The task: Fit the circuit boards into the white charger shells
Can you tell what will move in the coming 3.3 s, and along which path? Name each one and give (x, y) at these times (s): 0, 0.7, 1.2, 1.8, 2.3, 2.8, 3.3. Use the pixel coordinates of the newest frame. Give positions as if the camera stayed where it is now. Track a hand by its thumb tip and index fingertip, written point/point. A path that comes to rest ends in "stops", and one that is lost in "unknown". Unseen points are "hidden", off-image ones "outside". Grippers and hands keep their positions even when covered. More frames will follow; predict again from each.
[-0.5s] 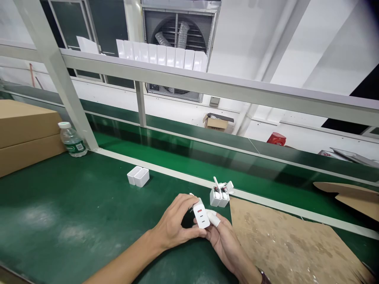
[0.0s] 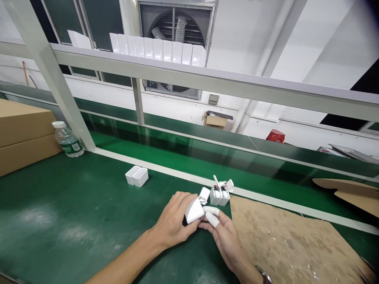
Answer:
white charger shell with circuit board: (195, 210) (188, 197) (208, 191) stops
empty white charger shell: (140, 177) (140, 177) (140, 177) (140, 177) (169, 188) (173, 194) (168, 193)
left hand: (196, 218)/(198, 198) (192, 204)/(187, 190) (212, 199)/(211, 182) (143, 179)/(137, 172) (165, 187)/(162, 190) (168, 186)/(174, 184) (172, 198)/(170, 179)
right hand: (209, 212)/(203, 208) (231, 201)/(225, 197) (236, 207)/(236, 194) (215, 227)/(211, 210) (212, 233)/(204, 218) (209, 231)/(200, 219) (206, 234)/(196, 228)

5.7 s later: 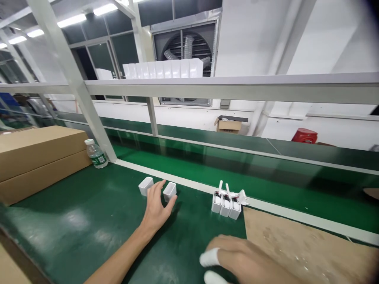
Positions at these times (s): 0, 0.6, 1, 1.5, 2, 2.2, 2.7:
left hand: (172, 195)/(166, 181) (192, 220)/(197, 201) (219, 216)/(207, 183) (222, 208)/(214, 180) (219, 207)/(212, 181) (220, 207)/(213, 180) (223, 208)/(214, 180)
right hand: (211, 278)/(205, 278) (254, 234)/(248, 230) (246, 219)/(249, 196) (229, 211)/(234, 184) (227, 214)/(232, 184) (242, 205)/(248, 176) unknown

